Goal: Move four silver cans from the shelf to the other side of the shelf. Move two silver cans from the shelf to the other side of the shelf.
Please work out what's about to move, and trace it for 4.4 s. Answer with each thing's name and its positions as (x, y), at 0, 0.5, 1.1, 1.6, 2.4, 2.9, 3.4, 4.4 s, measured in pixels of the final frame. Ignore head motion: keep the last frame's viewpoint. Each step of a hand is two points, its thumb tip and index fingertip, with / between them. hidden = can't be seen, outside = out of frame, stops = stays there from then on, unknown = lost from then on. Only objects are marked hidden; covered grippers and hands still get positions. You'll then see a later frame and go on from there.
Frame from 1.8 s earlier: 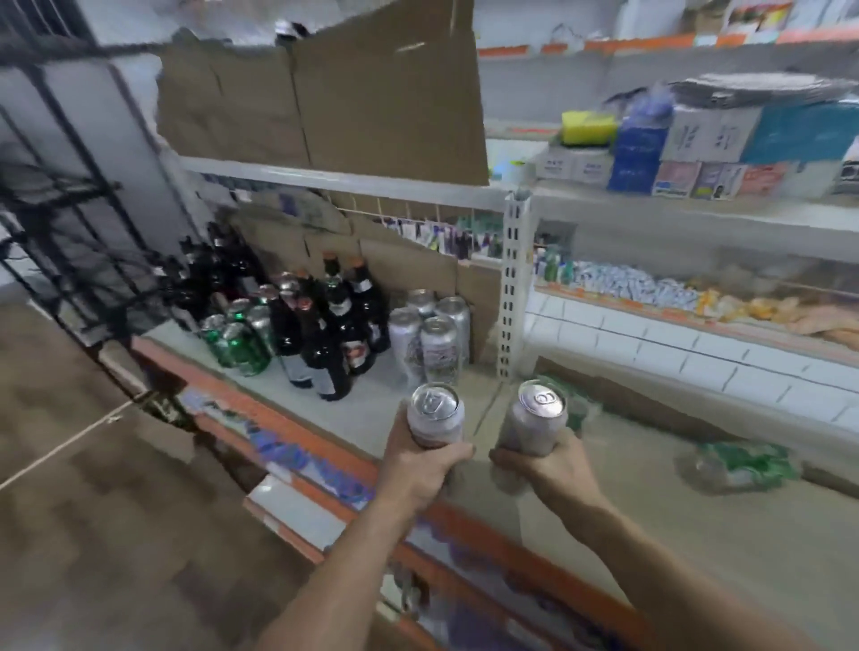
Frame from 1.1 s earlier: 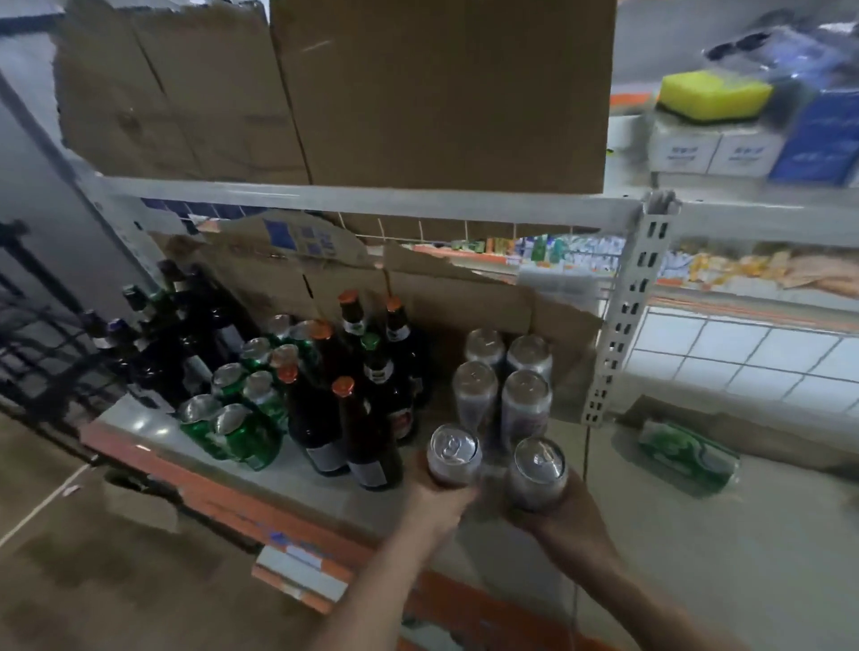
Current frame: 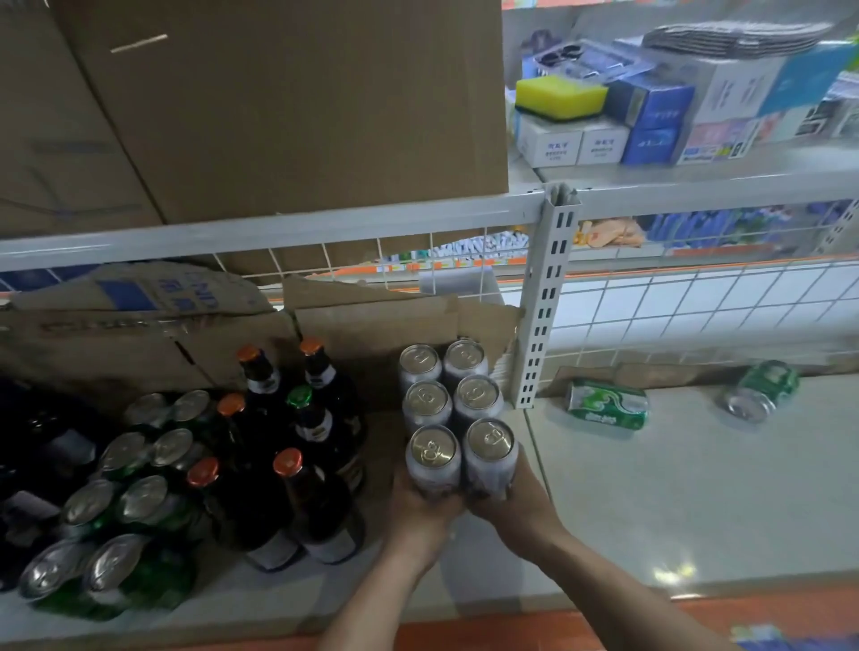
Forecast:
left hand: (476, 490)/(453, 452) (449, 533)/(424, 510) (645, 521)/(629, 463) outside outside outside outside outside
right hand: (473, 500)/(473, 446) (477, 528)/(505, 435) (715, 515)/(766, 434) outside outside outside outside outside

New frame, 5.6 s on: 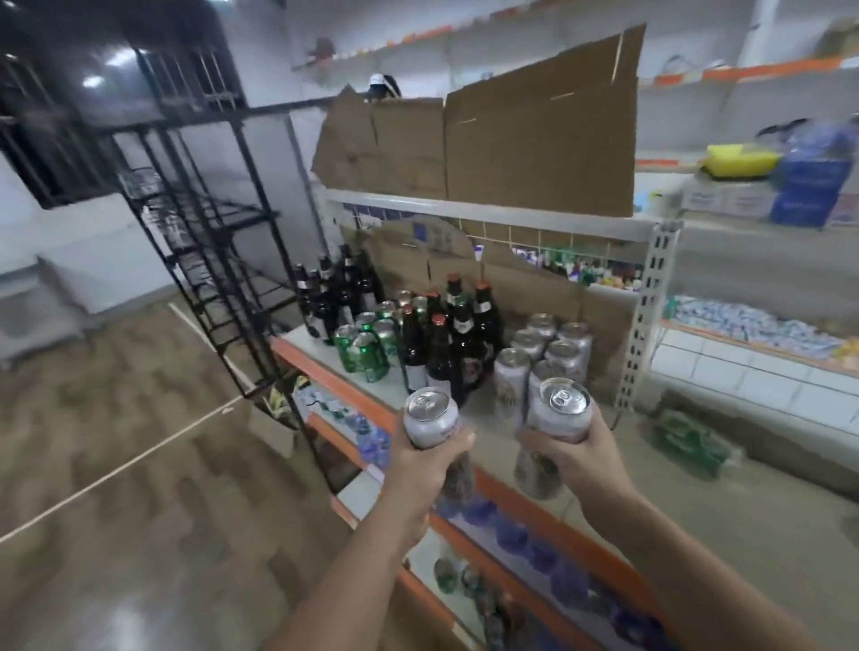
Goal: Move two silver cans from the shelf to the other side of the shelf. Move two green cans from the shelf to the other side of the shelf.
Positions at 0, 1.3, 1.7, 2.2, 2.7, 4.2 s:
tall silver can: (436, 436) (492, 392) stops
tall silver can: (553, 432) (529, 410) stops
green soda can: (695, 442) (695, 442) (695, 442) (695, 442) (695, 442) (796, 465)
left hand: (472, 435)/(443, 403) (496, 417)/(500, 408) (496, 418)/(497, 404) (482, 362)/(484, 328) (643, 439)/(648, 406) (846, 504)/(797, 454)
right hand: (516, 440)/(543, 402) (503, 424)/(520, 411) (501, 429)/(533, 416) (523, 427)/(588, 402) (728, 499)/(827, 491) (830, 528)/outside

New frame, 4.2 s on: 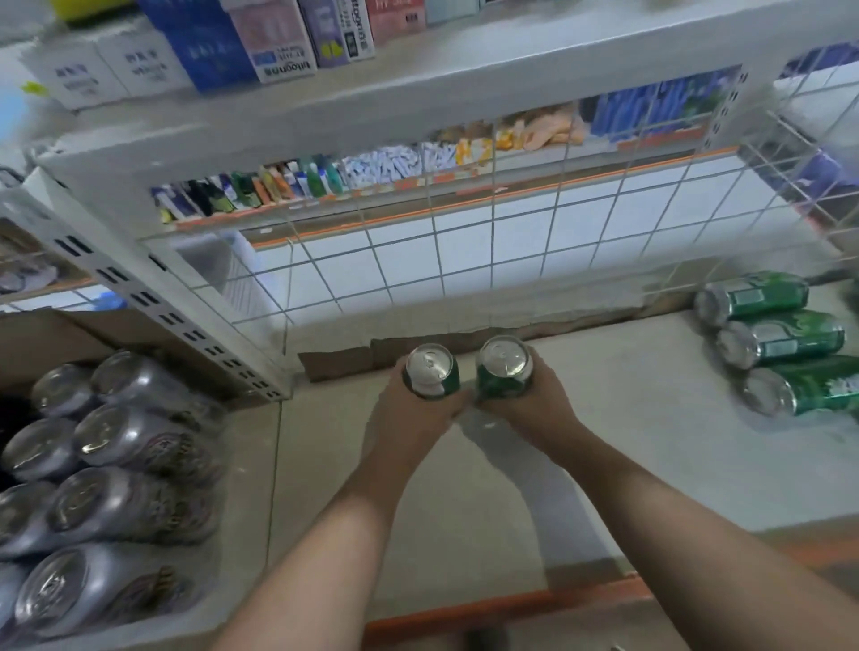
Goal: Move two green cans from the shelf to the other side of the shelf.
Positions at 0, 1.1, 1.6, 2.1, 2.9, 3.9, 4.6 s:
green soda can: (431, 373) hidden hidden outside (305, 384) (317, 370) (281, 369)
green soda can: (503, 368) outside hidden (194, 558) (371, 370) (366, 363) (363, 373)
right hand: (478, 410)/(496, 360) outside unknown

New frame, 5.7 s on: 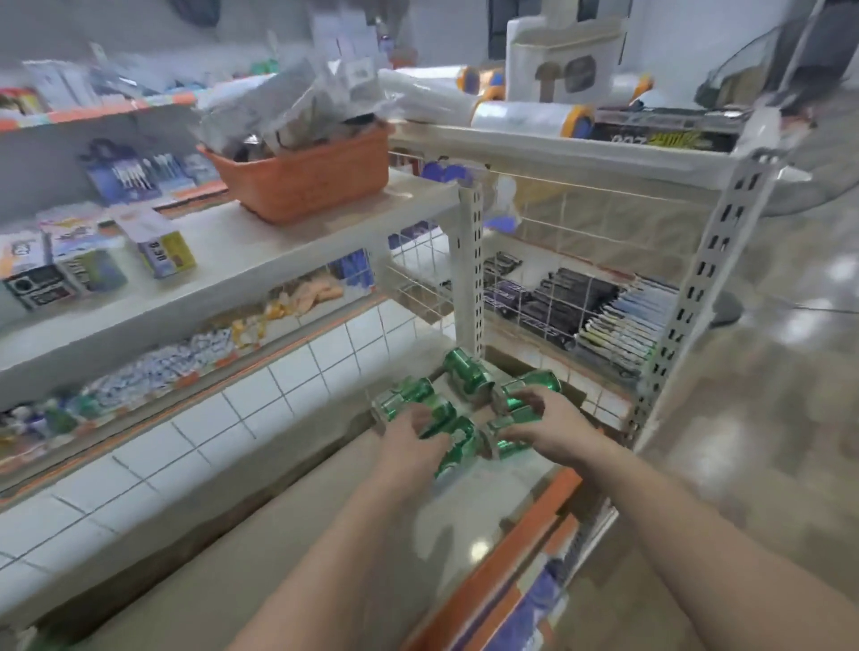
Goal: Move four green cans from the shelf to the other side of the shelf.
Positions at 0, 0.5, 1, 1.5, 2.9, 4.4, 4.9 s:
green soda can: (456, 448) (448, 444) (452, 465) (420, 474) (417, 480) (417, 474) (283, 522)
green soda can: (507, 435) (513, 438) (513, 435) (492, 436) (493, 441) (491, 436) (406, 470)
green soda can: (436, 415) (436, 415) (436, 415) (436, 415) (426, 419) (403, 426) (403, 426)
green soda can: (526, 389) (526, 389) (526, 389) (526, 389) (506, 387) (511, 396) (511, 396)
left hand: (448, 430)/(431, 406) (465, 457)/(441, 438) (474, 485)/(430, 444) (443, 501)/(426, 453) (421, 432)/(408, 407) (435, 504)/(418, 452) (331, 526)/(293, 501)
right hand: (498, 438)/(511, 396) (534, 457)/(516, 403) (517, 456)/(520, 408) (481, 457)/(481, 405) (518, 406)/(510, 369) (482, 467)/(479, 421) (393, 511)/(389, 469)

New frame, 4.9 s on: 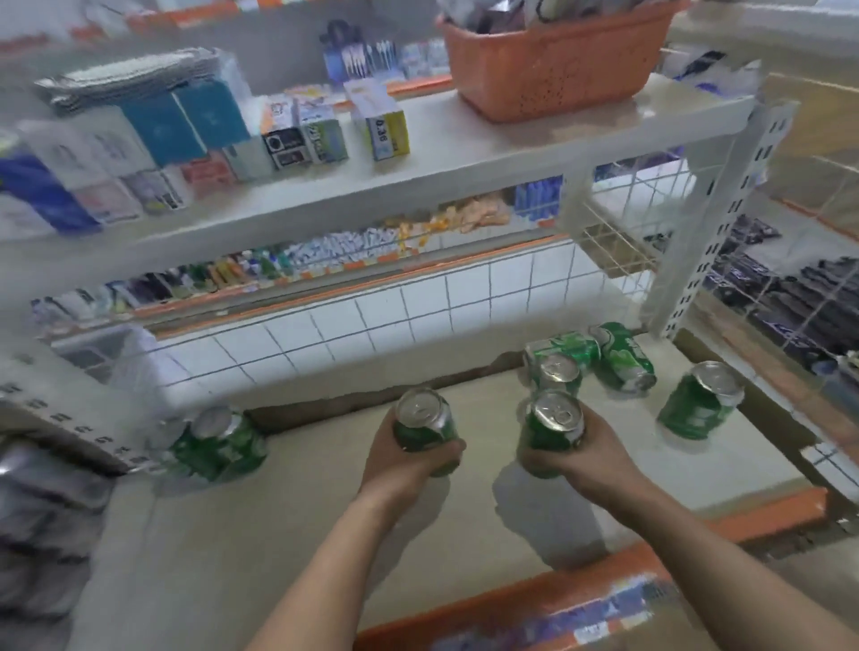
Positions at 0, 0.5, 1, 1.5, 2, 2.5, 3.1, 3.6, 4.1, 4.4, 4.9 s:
green soda can: (424, 427) (155, 543) (194, 499) (197, 478) (164, 483) stops
green soda can: (552, 431) (270, 508) (231, 479) (222, 468) stops
green soda can: (557, 375) (557, 375) (557, 375) (557, 375) (557, 375) (557, 375) (546, 376) (571, 394) stops
green soda can: (701, 400) (701, 400) (701, 400) (701, 400) (701, 400) (701, 400) (701, 400) (680, 406) (675, 405) (672, 402) (671, 398)
left hand: (465, 451)/(436, 412) (172, 572)/(142, 539) (181, 533)/(181, 496) (193, 508)/(185, 470) (129, 505)/(106, 474) (358, 480)/(350, 405) (595, 409)/(553, 365) (614, 416)/(588, 386) (610, 428)/(595, 410) (608, 420)/(591, 401) (606, 423)/(583, 398)
right hand: (527, 465)/(535, 422) (232, 556)/(258, 506) (211, 519)/(211, 479) (208, 510)/(197, 484) (193, 502)/(237, 428) (452, 489)/(523, 428) (694, 435)/(775, 393) (668, 424)/(695, 388) (659, 422)/(675, 385) (649, 417)/(672, 385) (650, 417)/(671, 383)

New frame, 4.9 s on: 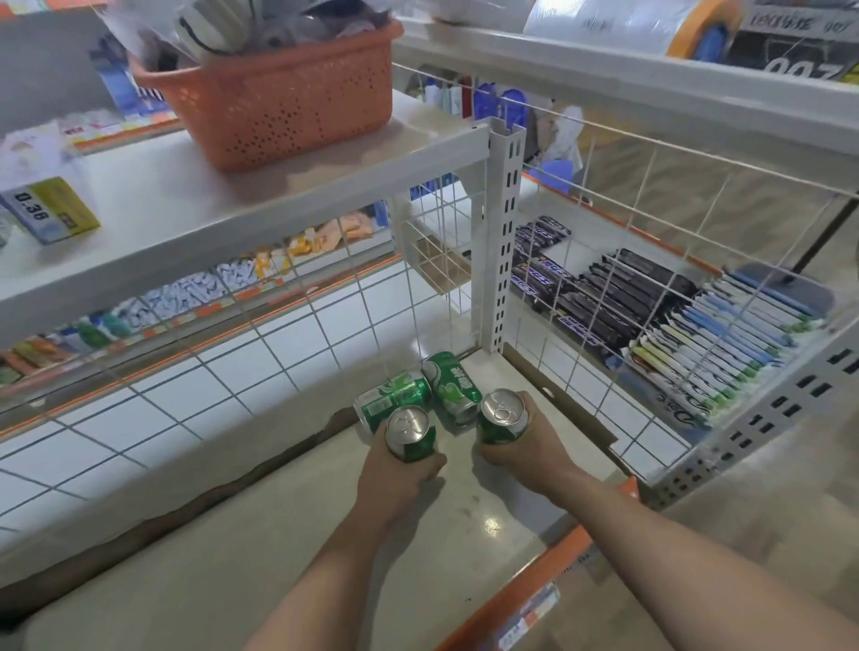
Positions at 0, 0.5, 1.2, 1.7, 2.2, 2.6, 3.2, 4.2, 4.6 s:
green soda can: (409, 434) (409, 437) (270, 515) outside outside outside outside hidden hidden
green soda can: (502, 420) (500, 421) (360, 477) outside outside outside outside hidden hidden
left hand: (440, 472)/(417, 448) (442, 471)/(417, 453) (311, 545)/(287, 519) outside outside outside outside (363, 468)/(341, 421) (400, 430)/(406, 403)
right hand: (481, 452)/(495, 409) (479, 452)/(496, 410) (338, 533)/(342, 475) outside outside outside outside (451, 453)/(487, 394) (445, 427)/(467, 385)

